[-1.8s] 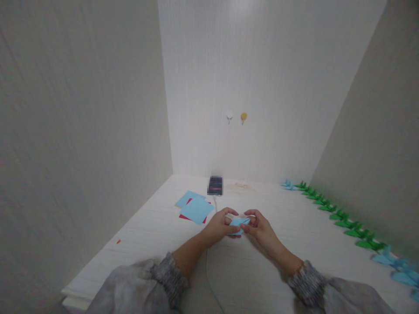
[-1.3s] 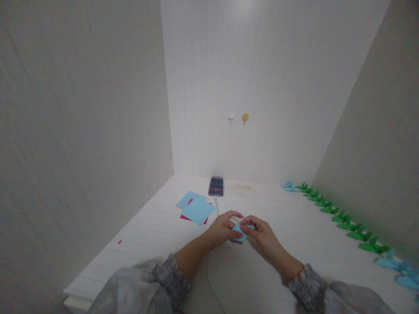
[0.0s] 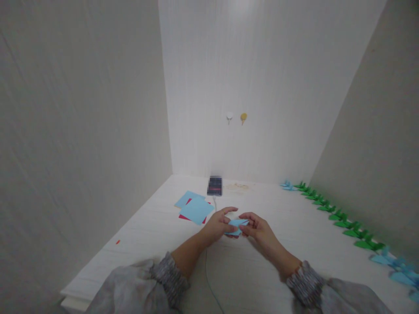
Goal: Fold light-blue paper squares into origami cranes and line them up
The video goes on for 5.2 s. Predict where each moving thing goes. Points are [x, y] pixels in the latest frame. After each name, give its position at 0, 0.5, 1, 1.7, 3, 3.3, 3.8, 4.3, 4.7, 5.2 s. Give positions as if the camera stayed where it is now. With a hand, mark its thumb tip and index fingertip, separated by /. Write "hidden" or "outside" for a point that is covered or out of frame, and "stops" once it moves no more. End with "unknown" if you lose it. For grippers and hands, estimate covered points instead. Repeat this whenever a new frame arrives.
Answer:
left hand: [240, 230]/[237, 211] [239, 224]/[234, 216] [237, 217]/[238, 222] [240, 222]/[240, 224] [241, 230]/[239, 222] [241, 231]/[240, 222] [242, 230]/[240, 223] [242, 229]/[238, 222] [241, 231]/[236, 217] [241, 229]/[236, 219]
right hand: [240, 226]/[241, 219] [242, 226]/[241, 220] [243, 224]/[244, 226] [242, 229]/[243, 232] [242, 226]/[244, 223] [244, 225]/[245, 226] [244, 224]/[247, 224] [247, 218]/[246, 217] [240, 223]/[240, 225] [240, 223]/[242, 228]

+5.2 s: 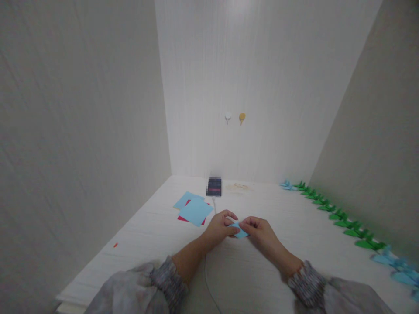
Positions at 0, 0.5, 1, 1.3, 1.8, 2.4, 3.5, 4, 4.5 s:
left hand: [241, 231]/[236, 220] [240, 233]/[234, 220] [239, 225]/[237, 227] [239, 224]/[236, 228] [235, 217]/[241, 224] [237, 225]/[237, 217] [239, 236]/[238, 217] [240, 234]/[237, 216] [240, 232]/[236, 215]
right hand: [240, 225]/[242, 230] [237, 233]/[239, 233] [240, 229]/[243, 232] [240, 230]/[242, 232] [243, 229]/[241, 232] [244, 233]/[238, 232] [243, 228]/[242, 231] [243, 227]/[241, 228] [244, 223]/[245, 217]

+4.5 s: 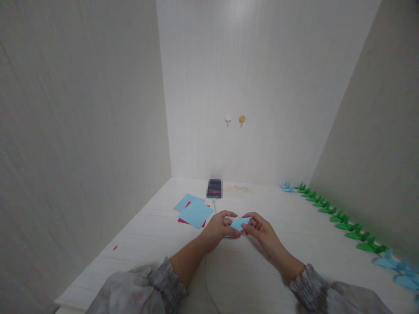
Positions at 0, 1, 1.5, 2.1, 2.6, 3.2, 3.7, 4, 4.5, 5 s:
right hand: [244, 225]/[245, 219] [240, 230]/[240, 230] [241, 230]/[243, 233] [241, 229]/[244, 231] [241, 228]/[244, 228] [243, 227]/[244, 226] [245, 224]/[245, 220] [244, 225]/[244, 214] [244, 228]/[245, 216] [246, 225]/[243, 217]

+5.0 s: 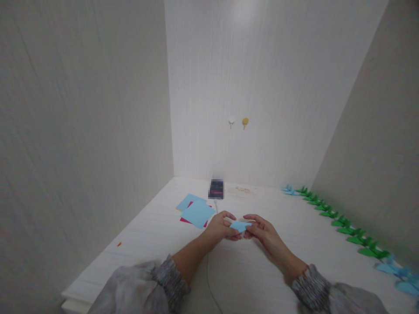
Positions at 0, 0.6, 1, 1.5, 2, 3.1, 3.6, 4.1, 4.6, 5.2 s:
left hand: [241, 233]/[235, 219] [241, 233]/[236, 226] [240, 228]/[234, 212] [239, 225]/[239, 225] [241, 235]/[238, 224] [241, 233]/[240, 231] [240, 232]/[237, 228] [240, 228]/[237, 228] [241, 235]/[237, 227] [240, 234]/[236, 227]
right hand: [247, 226]/[244, 219] [240, 231]/[243, 233] [240, 228]/[246, 236] [242, 231]/[240, 231] [243, 236]/[241, 237] [243, 231]/[244, 234] [242, 229]/[245, 233] [241, 231]/[243, 234] [242, 231]/[244, 232] [241, 229]/[245, 226]

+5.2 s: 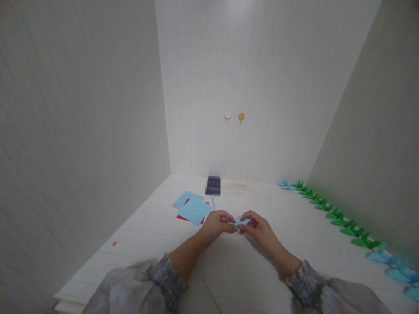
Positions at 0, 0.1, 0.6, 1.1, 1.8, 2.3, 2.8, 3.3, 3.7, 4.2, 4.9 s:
folded light-blue paper: [239, 223] [239, 222] [239, 222] [240, 223] [239, 226] [239, 223] [238, 227] [239, 224] [239, 233] [239, 232] [237, 223]
left hand: [238, 230]/[234, 222] [238, 230]/[234, 222] [238, 228]/[234, 223] [238, 231]/[235, 224] [238, 233]/[231, 222] [239, 229]/[229, 215] [238, 233]/[228, 217] [237, 228]/[231, 216] [238, 229]/[234, 218] [237, 229]/[234, 215] [239, 224]/[239, 221]

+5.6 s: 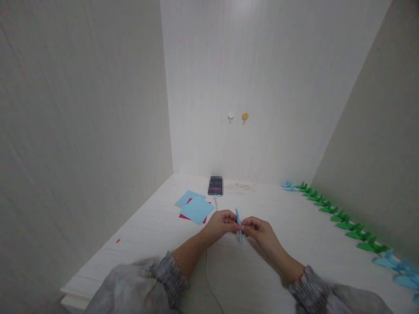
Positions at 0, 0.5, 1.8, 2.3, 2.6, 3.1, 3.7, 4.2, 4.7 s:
left hand: [243, 229]/[238, 222] [243, 228]/[238, 221] [241, 228]/[235, 222] [240, 225]/[238, 220] [240, 224]/[236, 217] [240, 221]/[236, 220] [238, 221]/[234, 219] [238, 223]/[236, 222] [238, 225]/[236, 223]

